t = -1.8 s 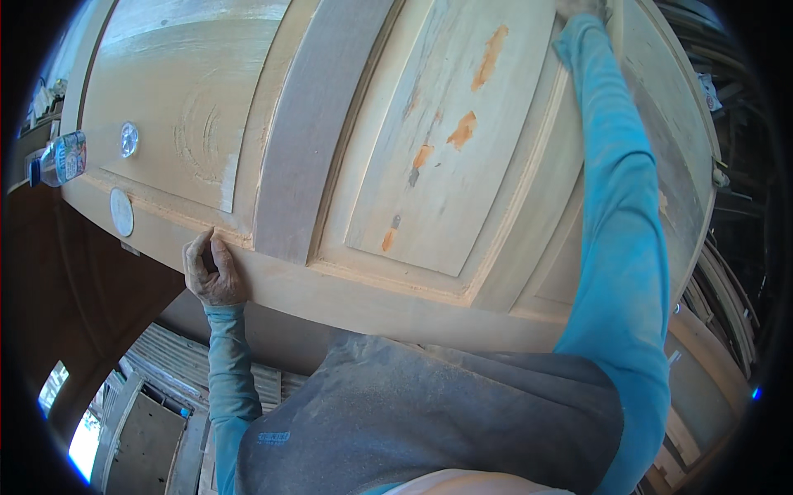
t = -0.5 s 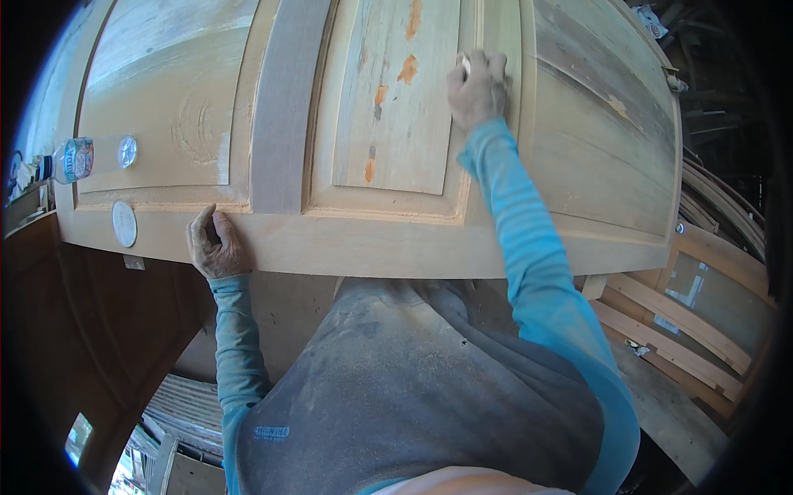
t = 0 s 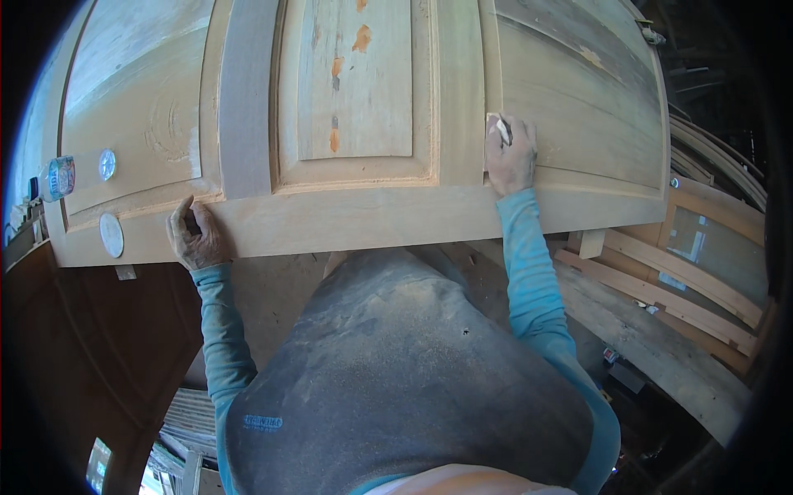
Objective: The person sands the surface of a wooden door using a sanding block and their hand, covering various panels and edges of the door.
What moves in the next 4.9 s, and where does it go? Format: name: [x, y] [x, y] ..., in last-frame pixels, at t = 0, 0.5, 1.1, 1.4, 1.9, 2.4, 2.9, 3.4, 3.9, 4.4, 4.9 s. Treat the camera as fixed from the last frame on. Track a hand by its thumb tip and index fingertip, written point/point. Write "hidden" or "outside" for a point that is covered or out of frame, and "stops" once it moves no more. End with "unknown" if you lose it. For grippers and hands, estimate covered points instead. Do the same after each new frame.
small folded piece of sandpaper: [501, 127] [496, 109] [491, 88] [488, 78] [493, 76] [498, 74] [503, 72] [491, 66] [488, 32] [484, 4] [489, 116]
left hand: [195, 204]/[190, 197] [187, 213]/[184, 206] [189, 212]/[187, 207] [192, 219]/[188, 213] [189, 214]/[185, 206] [188, 218]/[185, 211] [191, 224]/[188, 214] [192, 224]/[189, 216] [188, 215]/[185, 208] stops
right hand: [493, 126]/[500, 112] outside outside [484, 80]/[487, 75] outside outside [492, 56]/[498, 50] [486, 61]/[488, 55] outside [482, 1]/[485, 2] [486, 107]/[491, 93]

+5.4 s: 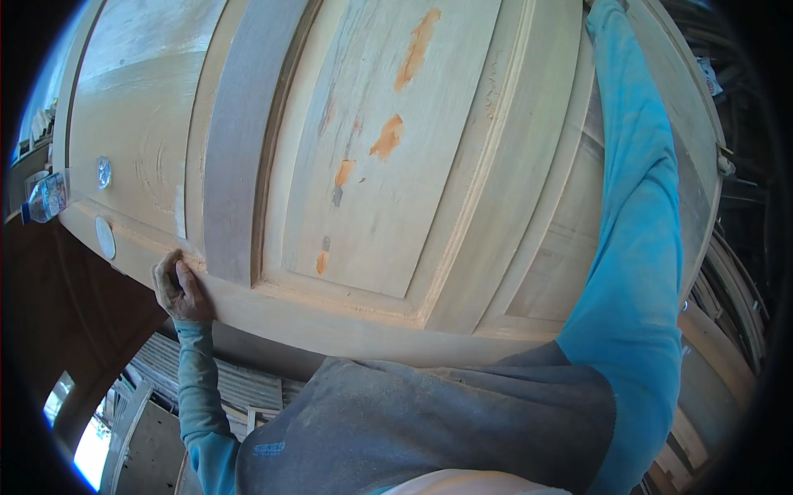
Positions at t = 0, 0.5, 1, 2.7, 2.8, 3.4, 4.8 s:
small folded piece of sandpaper: [537, 239] [548, 227] [540, 213] [572, 163] [578, 142] [594, 96] hidden
left hand: [178, 263]/[176, 252] [183, 249]/[181, 239] [191, 251]/[188, 243] [188, 253]/[187, 244] [188, 251]/[188, 242] [190, 256]/[189, 247] [194, 246]/[193, 243]
right hand: outside [540, 229]/[551, 210] [538, 204]/[550, 190] [561, 159]/[569, 154] [570, 143]/[577, 138] [581, 94]/[586, 92] [298, 276]/[291, 271]

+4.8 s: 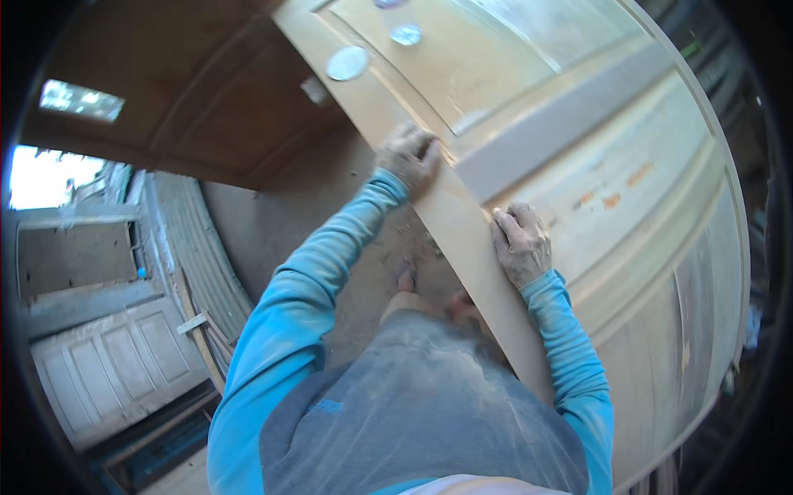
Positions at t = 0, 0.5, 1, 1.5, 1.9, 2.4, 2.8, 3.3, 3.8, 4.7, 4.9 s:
right hand: [500, 228]/[501, 221] [491, 210]/[496, 210] [492, 220]/[491, 211] [505, 229]/[505, 216] [499, 225]/[500, 217] [493, 224]/[493, 214] [494, 227]/[495, 215] [493, 222]/[492, 212] [493, 225]/[496, 220] [484, 213]/[483, 201] [483, 212]/[481, 201]

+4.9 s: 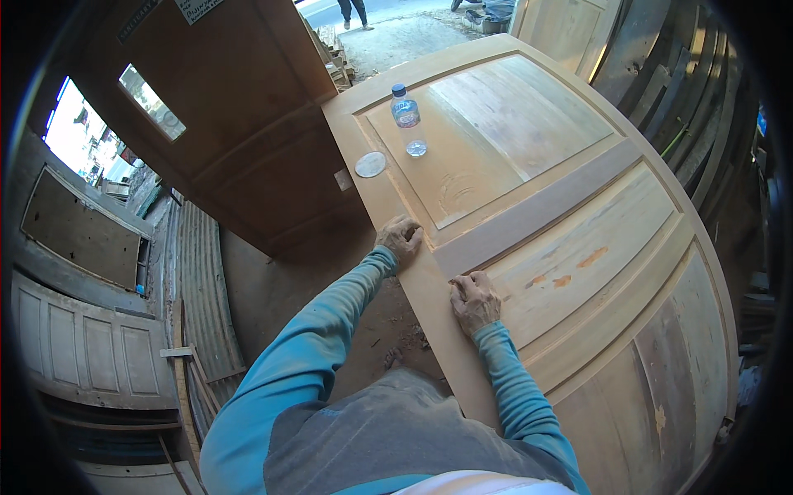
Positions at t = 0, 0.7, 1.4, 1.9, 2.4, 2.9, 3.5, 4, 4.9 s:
small folded piece of sandpaper: [452, 283] [453, 284] [454, 283] [454, 283] [457, 284] [462, 289] [476, 293] [484, 315] hidden
right hand: [456, 290]/[456, 282] [453, 290]/[455, 281] [456, 290]/[457, 282] [456, 291]/[458, 282] [458, 289]/[459, 279] [464, 300]/[465, 292] [474, 306]/[476, 297] [479, 323]/[482, 317] [479, 333]/[480, 328]

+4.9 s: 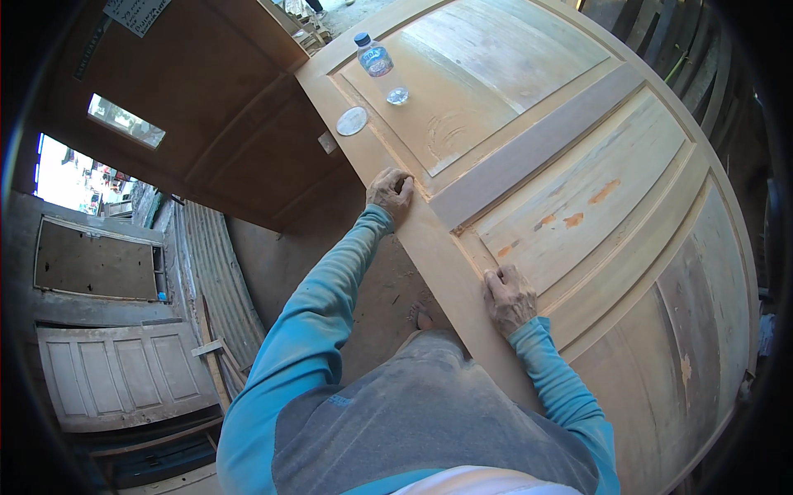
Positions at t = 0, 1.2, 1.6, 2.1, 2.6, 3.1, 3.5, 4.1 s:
left hand: [406, 181]/[406, 180] [407, 182]/[406, 183] [408, 181]/[405, 183] [409, 182]/[407, 182] [404, 191]/[399, 181] [374, 321]/[369, 316] [352, 362]/[354, 366] [361, 373]/[362, 374]
right hand: [488, 284]/[489, 279] [484, 278]/[487, 275] [486, 280]/[488, 275] [488, 277]/[490, 273] [475, 241]/[474, 232] [472, 229]/[474, 222] [492, 264]/[493, 252] [491, 267]/[492, 255]

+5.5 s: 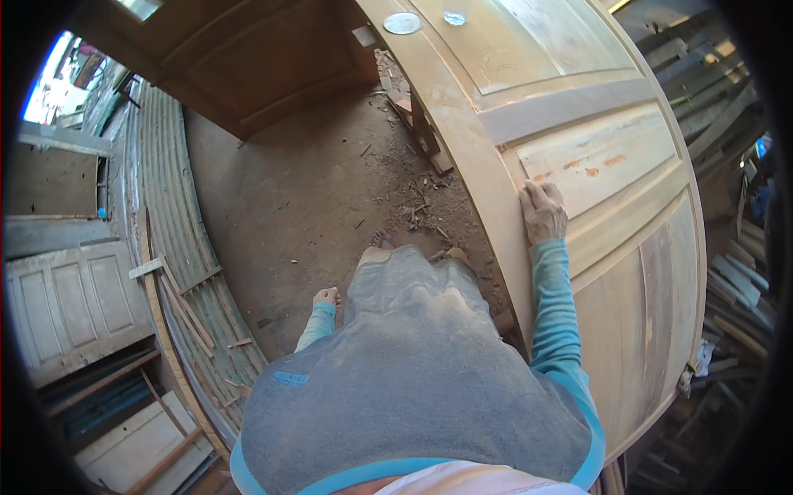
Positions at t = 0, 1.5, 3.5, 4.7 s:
small folded piece of sandpaper: [527, 184] [505, 121] [522, 102] [579, 94]
left hand: [334, 286]/[336, 291] [302, 205]/[303, 211] outside outside
right hand: [527, 190]/[530, 180] [510, 110]/[522, 112] [521, 96]/[533, 102] [580, 91]/[583, 99]

